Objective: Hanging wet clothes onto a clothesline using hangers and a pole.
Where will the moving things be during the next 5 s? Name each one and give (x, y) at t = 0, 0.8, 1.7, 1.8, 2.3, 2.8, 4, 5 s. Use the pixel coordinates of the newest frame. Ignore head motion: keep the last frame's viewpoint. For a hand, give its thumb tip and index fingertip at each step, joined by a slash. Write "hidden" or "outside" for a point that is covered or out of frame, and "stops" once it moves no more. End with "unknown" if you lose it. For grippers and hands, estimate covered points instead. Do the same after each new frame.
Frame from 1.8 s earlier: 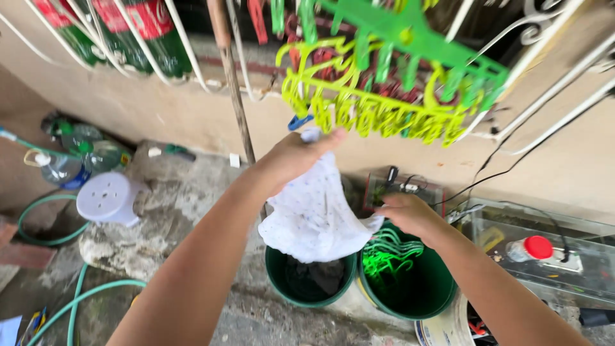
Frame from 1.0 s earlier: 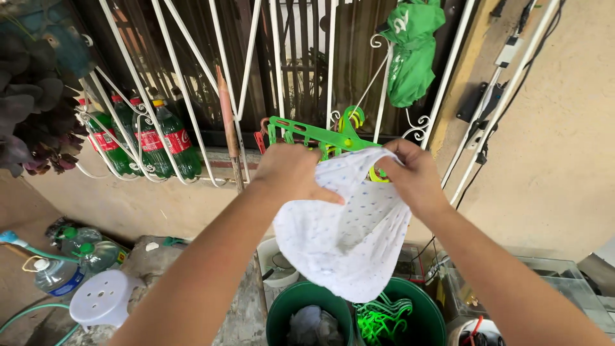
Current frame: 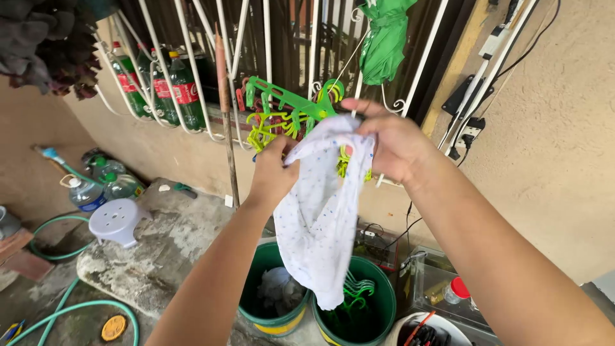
white dotted sleeveless shirt: (319, 207) (275, 191) (294, 226) (298, 202) (283, 199) (276, 187) (267, 192) (277, 214)
left hand: (296, 158)/(296, 150) (207, 138)/(215, 141) (246, 159)/(244, 142) (204, 133)/(195, 114) (157, 115)/(177, 116) (106, 102)/(169, 96) (100, 124)/(156, 123) (187, 170)/(215, 180)
right hand: (354, 130)/(343, 112) (383, 115)/(382, 101) (344, 166)/(324, 145) (375, 145)/(370, 133) (382, 146)/(374, 135) (387, 110)/(387, 93) (397, 126)/(397, 109) (344, 145)/(343, 140)

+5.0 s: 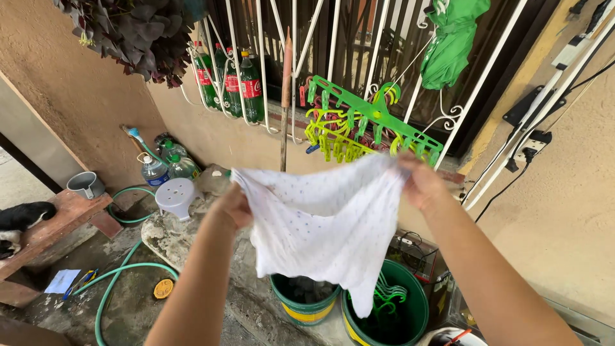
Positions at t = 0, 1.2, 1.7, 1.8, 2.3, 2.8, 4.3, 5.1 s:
white dotted sleeveless shirt: (327, 223) (349, 245) (341, 237) (340, 245) (385, 287) (383, 323) (379, 285) (342, 200)
orange plastic hanger: (458, 337) (458, 337) (458, 337) (458, 337) (458, 337) (458, 337) (499, 296) (414, 188)
left hand: (244, 173)/(268, 184) (332, 179)/(362, 195) (321, 163)/(365, 175) (332, 180)/(361, 191) (387, 245)/(405, 265) (380, 300)/(390, 310) (370, 246)/(393, 262) (307, 136)/(347, 131)
right hand: (400, 159)/(398, 153) (374, 176)/(365, 151) (409, 187)/(402, 177) (424, 202)/(412, 191) (460, 280)/(448, 276) (432, 339)/(422, 340) (534, 310)/(518, 299) (415, 217)/(407, 190)

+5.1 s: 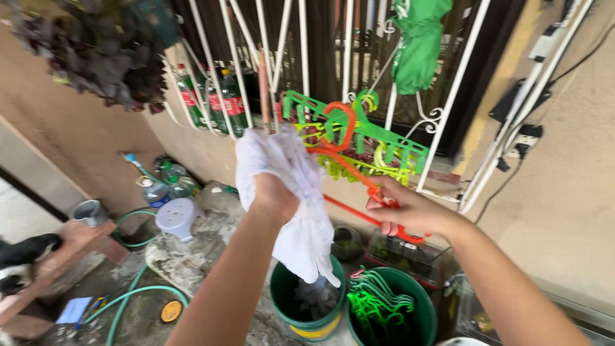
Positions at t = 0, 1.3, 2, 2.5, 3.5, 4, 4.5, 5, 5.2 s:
white dotted sleeveless shirt: (296, 202) (278, 190) (284, 217) (308, 203) (336, 240) (330, 236) (342, 235) (307, 244) (298, 254)
orange plastic hanger: (351, 183) (341, 182) (353, 189) (320, 195) (337, 184) (339, 176) (332, 173) (281, 179) (276, 191)
left hand: (253, 142)/(295, 133) (228, 81)/(278, 98) (246, 64)/(287, 109) (277, 63)/(326, 109) (269, 175)/(276, 187) (253, 155)/(250, 158) (300, 166)/(285, 172) (243, 174)/(228, 175) (237, 190)/(223, 191)
right hand: (371, 213)/(365, 186) (360, 174)/(355, 175) (389, 177)/(375, 174) (329, 185)/(337, 197) (379, 146)/(371, 146) (382, 134)/(375, 140) (371, 166)/(365, 161) (369, 154)/(357, 158) (358, 175)/(360, 173)

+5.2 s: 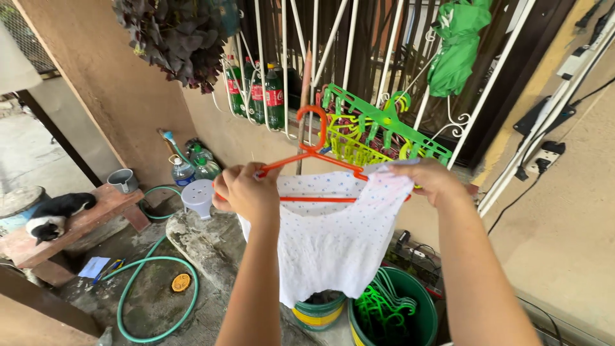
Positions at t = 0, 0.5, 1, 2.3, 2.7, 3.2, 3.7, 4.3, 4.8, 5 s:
white dotted sleeveless shirt: (327, 238) (299, 251) (276, 232) (296, 228) (294, 224) (299, 210) (274, 178) (267, 158) (260, 157) (259, 148)
orange plastic hanger: (312, 176) (281, 179) (269, 177) (305, 169) (305, 165) (300, 152) (272, 136) (258, 125) (253, 98) (253, 82)
wooden pole with pink forked tip: (302, 139) (302, 139) (302, 139) (302, 139) (302, 139) (302, 139) (302, 139) (332, 156) (319, 133) (317, 116)
left hand: (277, 170)/(264, 170) (249, 181)/(232, 183) (235, 174)/(221, 175) (229, 169)/(231, 170) (265, 174)/(250, 169) (268, 155)/(251, 163) (246, 144)/(231, 153) (236, 139)/(222, 149) (231, 113)/(216, 123) (232, 95)/(214, 105)
right hand: (392, 170)/(393, 168) (373, 178)/(378, 175) (340, 173)/(339, 174) (339, 160)/(337, 153) (335, 160)/(335, 151) (336, 143)/(335, 136) (337, 128)/(343, 121) (336, 127)/(334, 120) (325, 107)/(320, 92) (324, 87)/(345, 51)

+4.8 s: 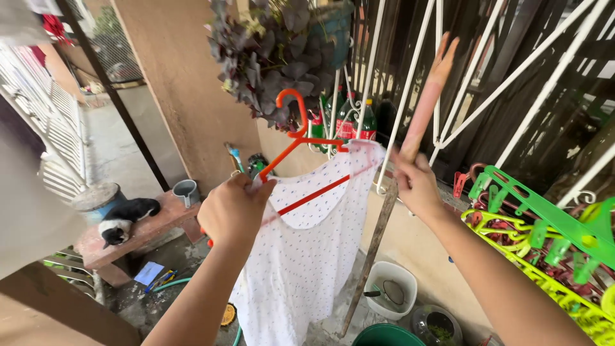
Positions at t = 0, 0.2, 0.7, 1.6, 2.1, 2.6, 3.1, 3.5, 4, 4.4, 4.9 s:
white dotted sleeveless shirt: (303, 250) (303, 247) (297, 237) (295, 209) (259, 195) (150, 93) outside outside outside outside hidden
orange plastic hanger: (304, 165) (308, 151) (289, 22) outside outside hidden hidden hidden hidden hidden hidden
wooden pole with pink forked tip: (386, 207) (391, 216) hidden hidden (370, 293) (213, 95) (154, 73) (99, 73) outside outside outside
left hand: (273, 185)/(251, 195) (276, 169)/(249, 179) (240, 58)/(195, 69) outside outside unknown
right hand: (399, 172)/(394, 152) (407, 156)/(451, 114) (401, 111)/(477, 44) (341, 140)/(373, 60) (258, 72)/outside outside unknown

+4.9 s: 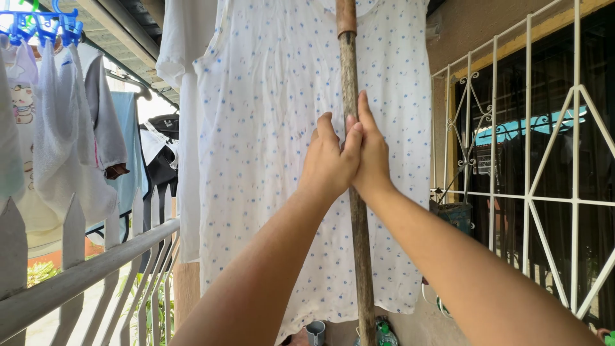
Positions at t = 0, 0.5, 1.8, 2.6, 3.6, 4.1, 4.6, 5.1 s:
white dotted sleeveless shirt: (312, 149) (319, 130) (257, 92) (268, 46) (231, 35) (232, 41) (234, 75) (234, 75)
wooden pole with pink forked tip: (357, 187) (356, 160) (295, 130) (298, 116) (283, 114) (279, 120) (297, 135) (321, 165)
left hand: (358, 127)/(325, 114) (342, 131)/(328, 124) (303, 145)/(287, 117) (305, 125)/(286, 98) (289, 121)/(269, 92) (282, 123)/(265, 92) (301, 142)/(280, 112) (326, 185)/(309, 150)
right hand: (348, 127)/(366, 92) (345, 87)/(358, 61) (296, 166)/(290, 178) (302, 114)/(301, 99) (294, 95)/(275, 104) (286, 98)/(271, 95) (291, 130)/(294, 114) (316, 169)/(321, 152)

